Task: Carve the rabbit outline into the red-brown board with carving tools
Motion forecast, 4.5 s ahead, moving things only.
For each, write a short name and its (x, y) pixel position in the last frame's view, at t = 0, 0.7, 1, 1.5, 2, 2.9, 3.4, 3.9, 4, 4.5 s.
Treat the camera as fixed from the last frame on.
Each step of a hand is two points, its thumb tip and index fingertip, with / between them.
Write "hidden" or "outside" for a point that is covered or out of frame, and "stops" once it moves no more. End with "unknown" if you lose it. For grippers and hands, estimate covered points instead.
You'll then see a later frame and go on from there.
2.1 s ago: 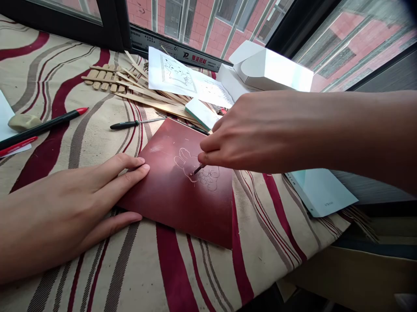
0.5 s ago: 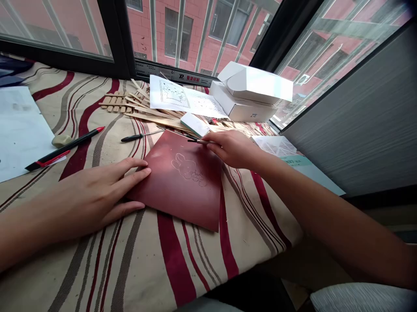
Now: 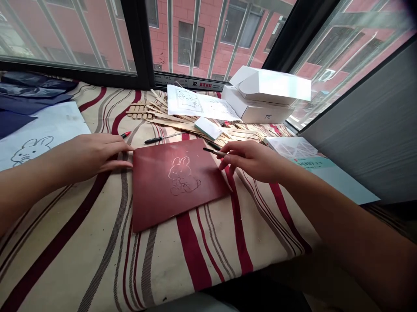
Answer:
red-brown board with rabbit outline: (177, 182) (178, 181) (179, 181) (172, 194) (170, 201) (168, 209) (166, 211) stops
wooden-handled carving tool: (222, 153) (194, 129) (195, 134) (207, 154) (205, 160) (195, 163) (186, 124) (164, 145) (168, 145) (172, 155)
left hand: (133, 164)/(132, 154) (153, 204)/(146, 162) (147, 231)/(154, 172) (115, 183)/(141, 160) (113, 172)/(143, 155) (139, 163)/(150, 150) (142, 166)/(155, 155) (141, 167)/(154, 160) (142, 167)/(155, 157) (142, 167)/(156, 157)
right hand: (222, 154)/(220, 159) (192, 136)/(192, 145) (197, 139)/(198, 141) (206, 157)/(210, 159) (205, 167)/(210, 172) (196, 165)/(197, 162) (176, 122)/(185, 124) (152, 131)/(157, 129) (160, 134)/(165, 129) (167, 113)/(176, 135)

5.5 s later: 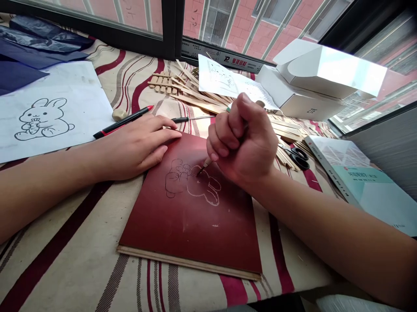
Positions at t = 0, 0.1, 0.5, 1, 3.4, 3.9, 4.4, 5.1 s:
wooden-handled carving tool: (225, 144) (226, 145) (237, 151) (232, 148) (217, 151) (225, 149) (240, 131) (221, 142)
right hand: (238, 77)/(244, 135) (244, 83)/(250, 141) (269, 90)/(254, 154) (238, 76)/(242, 149) (183, 84)/(228, 145) (192, 130)/(221, 163) (247, 38)/(252, 113) (247, 63)/(237, 127)

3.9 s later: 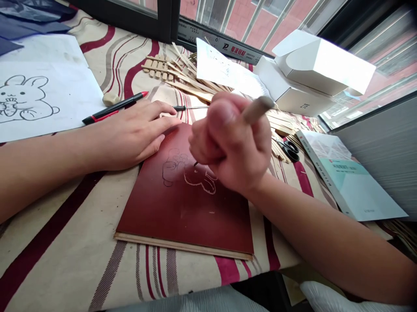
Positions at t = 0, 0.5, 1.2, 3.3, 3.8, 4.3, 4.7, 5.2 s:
wooden-handled carving tool: (228, 135) (239, 123) (220, 133) hidden (229, 125) (226, 122) (227, 125) (223, 126)
right hand: (195, 115)/(224, 150) (258, 14)/(256, 100) (255, 45)/(238, 117) unknown

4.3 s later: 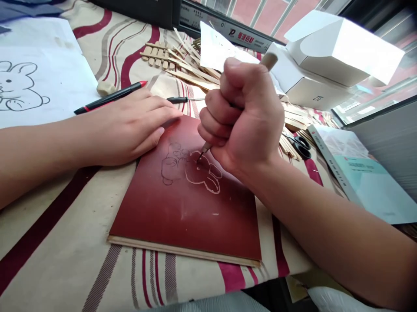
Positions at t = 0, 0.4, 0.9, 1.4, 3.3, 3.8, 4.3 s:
wooden-handled carving tool: (231, 113) (232, 117) (228, 118) (221, 122) (225, 105) (231, 122) (307, 134)
right hand: (221, 68)/(247, 105) (236, 58)/(249, 103) (231, 37)/(244, 103) outside/(234, 99) (184, 43)/(220, 107) (144, 142)/(209, 164) (270, 240)/(275, 199)

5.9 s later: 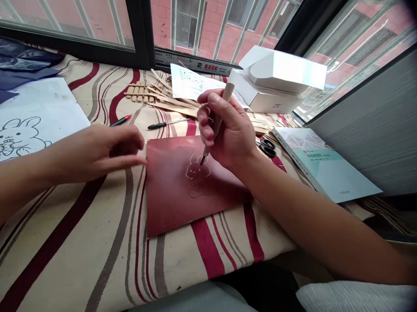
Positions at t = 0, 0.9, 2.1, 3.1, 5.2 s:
wooden-handled carving tool: (217, 124) (205, 134) (210, 133) (212, 135) hidden
left hand: (149, 157)/(140, 156) (155, 159)/(163, 149) stops
right hand: (203, 85)/(202, 104) (197, 86)/(190, 118) (201, 89)/(210, 124) (204, 87)/(213, 126) unknown

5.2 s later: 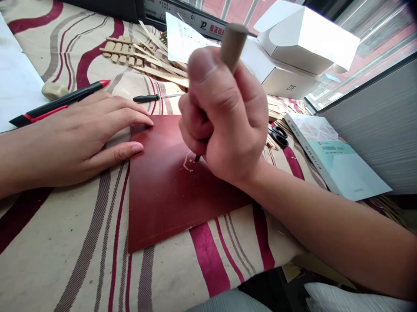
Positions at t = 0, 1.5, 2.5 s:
wooden-handled carving tool: hidden (225, 103) (218, 113)

